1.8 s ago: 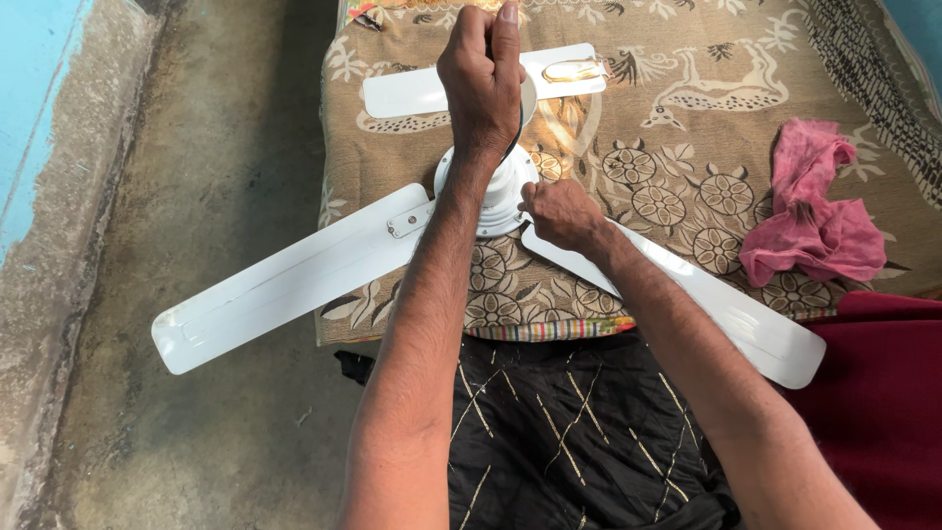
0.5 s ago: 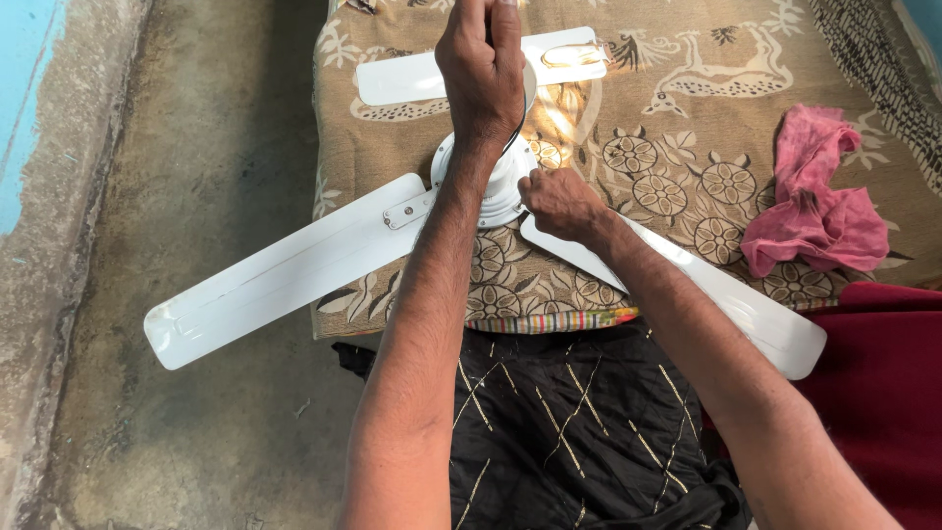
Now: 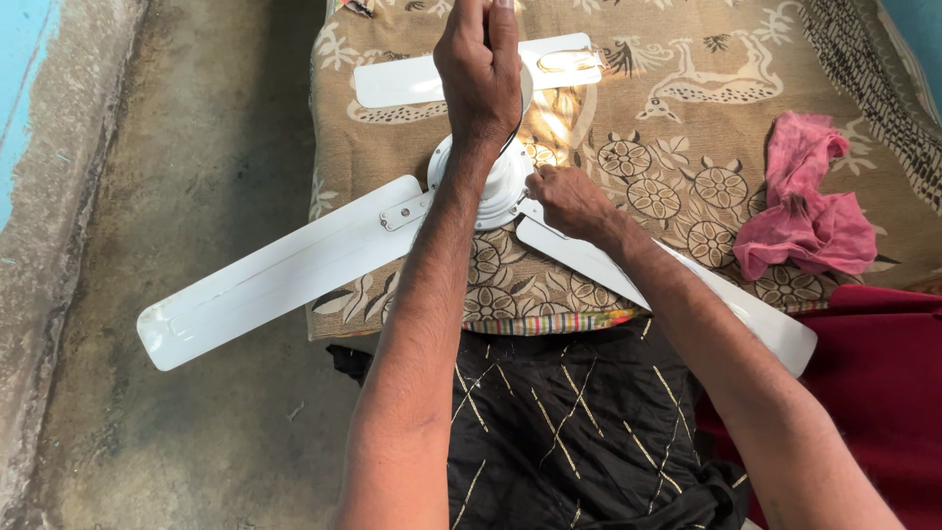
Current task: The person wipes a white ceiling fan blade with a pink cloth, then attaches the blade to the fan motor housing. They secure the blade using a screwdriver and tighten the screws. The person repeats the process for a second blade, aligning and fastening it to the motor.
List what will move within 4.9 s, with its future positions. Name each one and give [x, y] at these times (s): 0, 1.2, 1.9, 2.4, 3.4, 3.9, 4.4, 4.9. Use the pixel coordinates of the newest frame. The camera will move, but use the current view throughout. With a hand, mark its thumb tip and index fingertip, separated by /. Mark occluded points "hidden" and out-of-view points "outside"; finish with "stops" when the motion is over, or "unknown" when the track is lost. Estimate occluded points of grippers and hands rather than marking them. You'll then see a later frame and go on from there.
right hand: [544, 187]/[536, 187] [532, 188]/[537, 197] [544, 171]/[554, 172] [557, 178]/[552, 172] [559, 178]/[538, 176] [542, 176]/[547, 173] [546, 175]/[539, 177] [545, 166]/[544, 171]

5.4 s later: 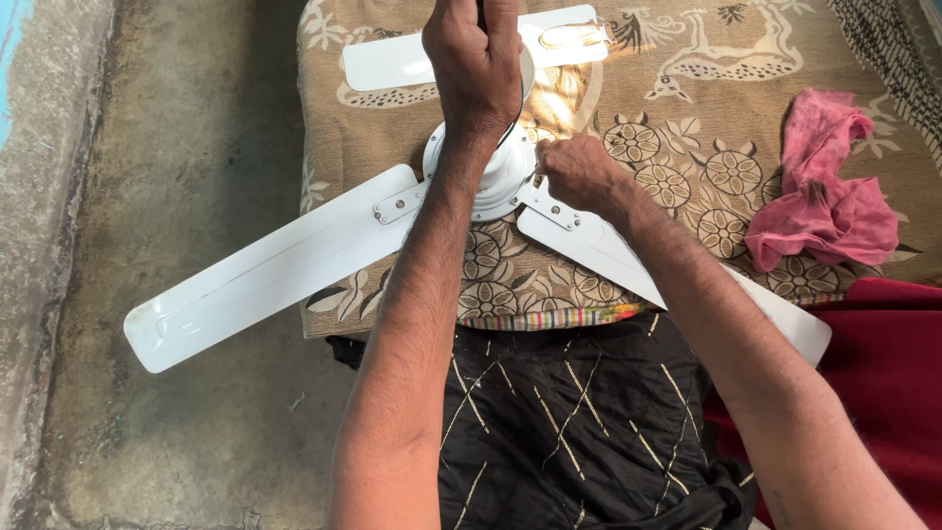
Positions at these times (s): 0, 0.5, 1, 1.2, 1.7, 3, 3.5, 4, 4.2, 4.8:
white ceiling fan with two blades: [478, 171] [479, 169] [478, 171] [482, 173] [493, 185] [482, 169] [490, 189] [488, 204] [479, 195] [475, 189]
red-handled screwdriver: [540, 166] hidden hidden hidden [658, 189] [704, 282] [624, 378] [533, 429] [551, 422] [571, 395]
left hand: outside/[505, 17] outside/[504, 22] outside/[506, 18] outside/[507, 6] outside/[492, 22] [574, 311]/[567, 323] [524, 323]/[530, 317] [433, 333]/[444, 343] [407, 319]/[410, 332] [378, 307]/[372, 319]
right hand: [544, 164]/[554, 162] [546, 159]/[553, 169] [543, 159]/[557, 173] [546, 169]/[546, 170] [672, 200]/[662, 189] [721, 294]/[702, 283] [632, 405]/[620, 383] [548, 453]/[535, 431] [565, 441]/[551, 423] [586, 414]/[571, 398]

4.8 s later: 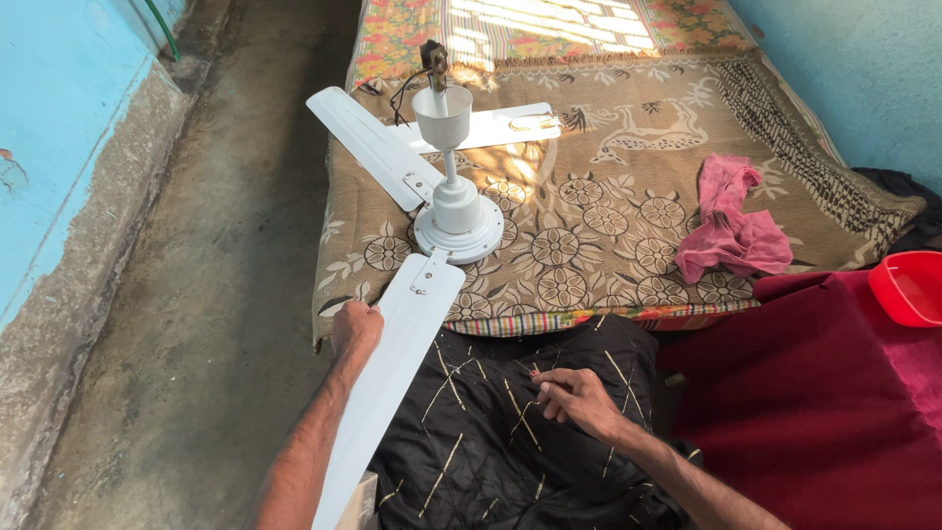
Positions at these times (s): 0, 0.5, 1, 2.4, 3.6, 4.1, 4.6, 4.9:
red-handled screwdriver: [534, 372] [536, 374] [535, 371] [534, 370] hidden hidden hidden [555, 205]
left hand: [377, 307]/[372, 319] [366, 301]/[358, 311] [366, 303]/[357, 313] [348, 282]/[340, 296] [372, 263]/[350, 260] [396, 248]/[377, 244] [427, 210]/[422, 210] [426, 196]/[428, 200]
right hand: [547, 385]/[536, 379] [546, 384]/[536, 378] [547, 383]/[536, 376] [546, 382]/[536, 376] [656, 438]/[614, 472] unknown

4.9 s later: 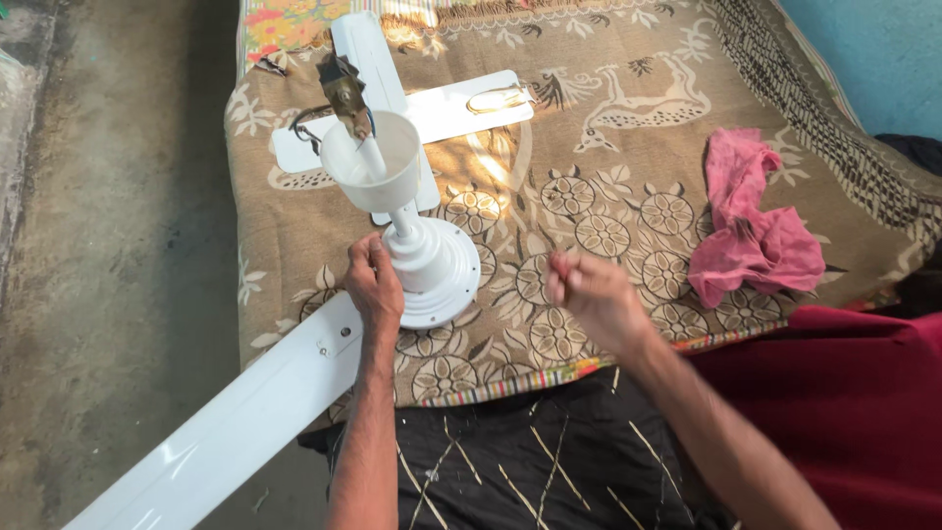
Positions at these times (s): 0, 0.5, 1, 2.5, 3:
white ceiling fan with two blades: [424, 262] [415, 253] [416, 247] [423, 297] [427, 339]
white fan blade with gold trim: [417, 118] [417, 118] [413, 110] [701, 94] [800, 194]
red-handled screwdriver: [558, 258] [553, 113] [541, 104] [932, 74] outside
left hand: [376, 241]/[380, 238] [379, 240]/[392, 232] [384, 234]/[395, 224] [415, 306]/[365, 268] [610, 351]/[546, 306]
right hand: [570, 272]/[553, 268] [543, 120]/[543, 136] [533, 109]/[528, 112] [872, 84]/[884, 77] outside

